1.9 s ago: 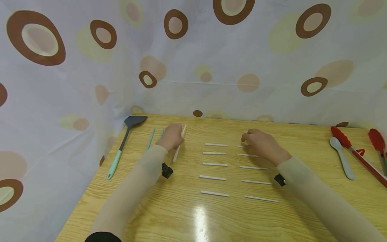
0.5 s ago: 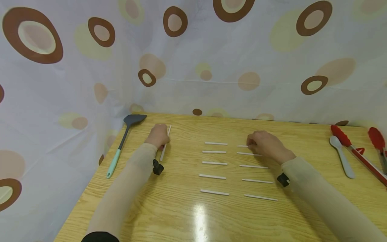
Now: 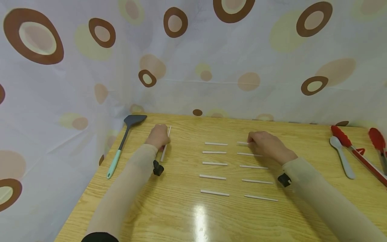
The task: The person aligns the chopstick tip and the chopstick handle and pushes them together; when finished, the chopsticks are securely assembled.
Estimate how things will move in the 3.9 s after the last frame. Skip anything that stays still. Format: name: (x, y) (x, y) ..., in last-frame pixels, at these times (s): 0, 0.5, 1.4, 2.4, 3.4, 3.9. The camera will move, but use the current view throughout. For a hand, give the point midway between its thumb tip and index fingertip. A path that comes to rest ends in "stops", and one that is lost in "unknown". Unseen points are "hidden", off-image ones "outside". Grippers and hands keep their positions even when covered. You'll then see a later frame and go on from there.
white chopstick handle: (216, 144) (216, 144) (219, 144) (217, 133) (215, 135) (218, 136)
white chopstick tip: (247, 143) (246, 137) (245, 136) (244, 135) (241, 136) (235, 137)
left hand: (173, 137) (194, 133) (223, 143) (219, 133) (218, 136) (220, 137)
right hand: (251, 144) (251, 137) (248, 137) (247, 136) (244, 136) (241, 137)

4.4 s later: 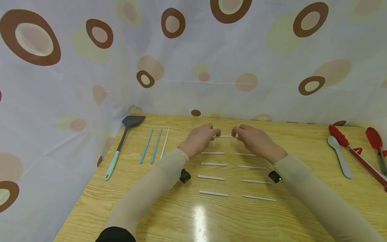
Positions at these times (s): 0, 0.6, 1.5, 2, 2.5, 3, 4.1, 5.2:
white chopstick handle: (216, 137) (220, 137) (220, 137) (220, 137) (218, 144) (217, 142) (171, 153) (168, 153)
white chopstick tip: (233, 137) (232, 137) (231, 137) (231, 137) (228, 142) (227, 138) (178, 132) (173, 136)
left hand: (218, 138) (220, 137) (219, 137) (219, 138) (223, 144) (220, 142) (181, 137) (178, 134)
right hand: (238, 138) (240, 139) (239, 137) (239, 138) (235, 142) (233, 140) (249, 152) (253, 153)

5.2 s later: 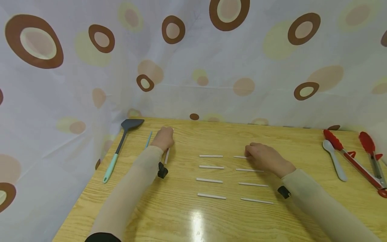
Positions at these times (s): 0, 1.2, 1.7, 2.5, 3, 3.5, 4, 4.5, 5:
white chopstick handle: (211, 156) (211, 156) (212, 157) (210, 149) (212, 146) (214, 144) (215, 147) stops
white chopstick tip: (244, 157) (244, 151) (243, 153) (243, 147) (241, 146) (232, 146) stops
left hand: (177, 137) (213, 156) (214, 157) (214, 148) (216, 145) stops
right hand: (250, 156) (248, 151) (248, 152) (245, 148) (243, 147) stops

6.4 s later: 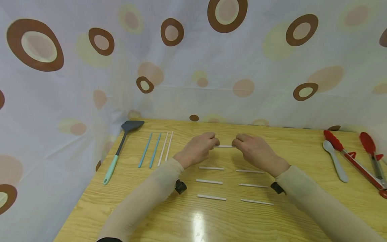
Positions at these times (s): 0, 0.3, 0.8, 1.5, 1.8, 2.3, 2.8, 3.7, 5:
white chopstick handle: (218, 147) (218, 148) (210, 147) (182, 149) (178, 154) (175, 155) stops
white chopstick tip: (229, 147) (230, 147) (228, 139) (188, 135) (183, 136) (179, 138) stops
white chopstick tip: (250, 171) (250, 171) (250, 171) (250, 171) (250, 171) (244, 171) (244, 171) (248, 168) (242, 154)
left hand: (217, 145) (219, 148) (212, 149) (188, 149) (184, 148) (182, 150) (182, 150) (183, 151) (214, 166)
right hand: (241, 146) (240, 146) (238, 145) (245, 164) (246, 169) (245, 170) (246, 171) (249, 167) (245, 155)

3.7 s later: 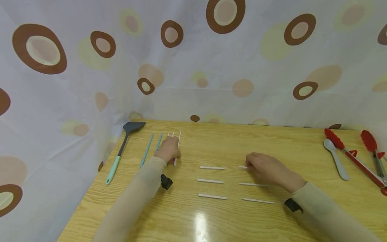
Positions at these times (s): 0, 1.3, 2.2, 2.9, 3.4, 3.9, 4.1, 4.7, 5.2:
white chopstick handle: (212, 167) (213, 168) (216, 154) (218, 154) stops
white chopstick tip: (247, 167) (241, 153) (242, 152) (237, 154) (234, 155) stops
left hand: (184, 151) (215, 165) (220, 154) stops
right hand: (250, 166) (246, 155) (246, 155) (243, 156) stops

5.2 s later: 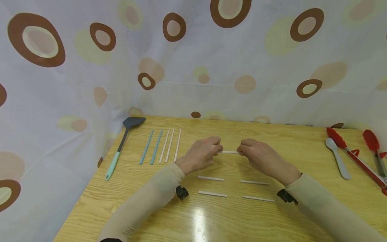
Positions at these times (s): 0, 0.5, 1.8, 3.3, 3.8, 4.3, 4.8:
white chopstick handle: (222, 152) (222, 159) (191, 156) (185, 155) stops
white chopstick tip: (234, 152) (234, 156) (200, 134) (188, 136) stops
white chopstick tip: (255, 182) (255, 182) (255, 182) (252, 184) (251, 176) (252, 168) (251, 167)
left hand: (221, 152) (225, 158) (199, 143) (192, 139) (204, 142) (221, 173) (219, 172)
right hand: (243, 153) (242, 155) (248, 172) (255, 182) (255, 174) (257, 167) (254, 166)

